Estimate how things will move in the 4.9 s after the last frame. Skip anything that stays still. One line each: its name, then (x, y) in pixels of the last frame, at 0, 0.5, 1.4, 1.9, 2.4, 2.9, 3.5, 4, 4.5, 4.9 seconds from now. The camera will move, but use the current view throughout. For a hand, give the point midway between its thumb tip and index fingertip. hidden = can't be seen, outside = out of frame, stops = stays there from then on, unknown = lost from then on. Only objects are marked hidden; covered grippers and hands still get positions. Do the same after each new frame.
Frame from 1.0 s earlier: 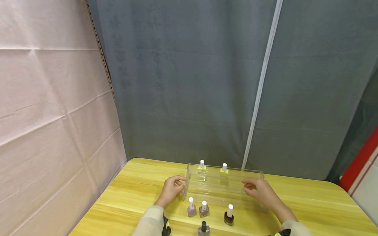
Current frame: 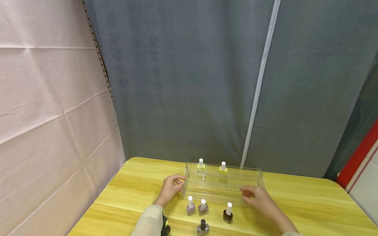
dark red nail polish bottle with white cap: (228, 214) (228, 214) (228, 214) (228, 214) (228, 214) (228, 214) (228, 214) (229, 213) (233, 209) (237, 204)
right hand: (241, 196) (240, 202) (236, 214) (233, 219) (230, 220) (229, 219) (229, 219) (230, 219) (233, 215) (238, 209)

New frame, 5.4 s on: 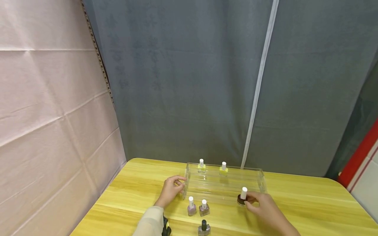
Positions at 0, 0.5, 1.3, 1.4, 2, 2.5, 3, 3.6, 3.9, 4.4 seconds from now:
dark red nail polish bottle with white cap: (242, 197) (245, 191) (247, 181) (247, 181) (248, 174) (249, 169) (249, 166) (249, 165) (248, 167) (247, 169)
right hand: (244, 202) (247, 195) (248, 185) (248, 184) (251, 177) (252, 172) (252, 169) (252, 169) (251, 171) (249, 172)

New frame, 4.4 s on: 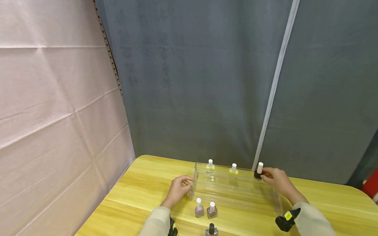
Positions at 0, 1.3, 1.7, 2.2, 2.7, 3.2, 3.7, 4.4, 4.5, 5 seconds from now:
right hand: (261, 176) (263, 177) (265, 177) (267, 179) (267, 181) (265, 187) (260, 191) (254, 197) (252, 199) (245, 205)

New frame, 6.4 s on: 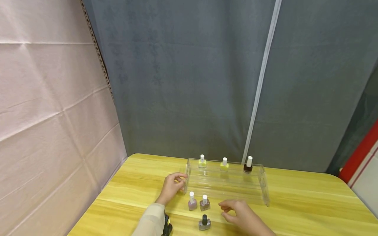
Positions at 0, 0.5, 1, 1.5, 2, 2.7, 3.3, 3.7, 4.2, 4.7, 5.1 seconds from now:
gray nail polish bottle with black cap: (204, 223) (204, 223) (204, 223) (204, 223) (204, 223) (205, 223) (205, 223) (207, 221) (211, 217) (217, 214) (222, 208)
right hand: (220, 213) (215, 219) (212, 222) (210, 225) (208, 228) (207, 228) (207, 227) (209, 225) (214, 222) (220, 217) (225, 212)

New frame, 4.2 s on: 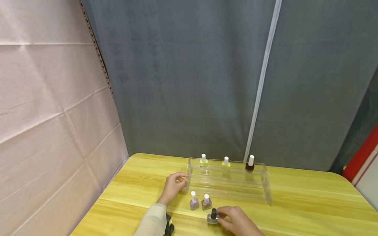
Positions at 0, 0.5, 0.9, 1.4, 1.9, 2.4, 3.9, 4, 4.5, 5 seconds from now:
gray nail polish bottle with black cap: (213, 217) (219, 213) (224, 207) (233, 201) (239, 196) (246, 190) (253, 176) stops
right hand: (215, 222) (222, 217) (226, 212) (236, 205) (242, 200) (250, 194) (257, 179) stops

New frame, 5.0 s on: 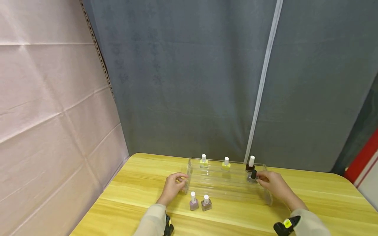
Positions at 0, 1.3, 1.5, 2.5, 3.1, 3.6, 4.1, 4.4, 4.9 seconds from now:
right hand: (258, 181) (255, 184) (255, 184) (255, 185) (256, 184) (257, 184) (256, 188) (254, 190) (248, 193)

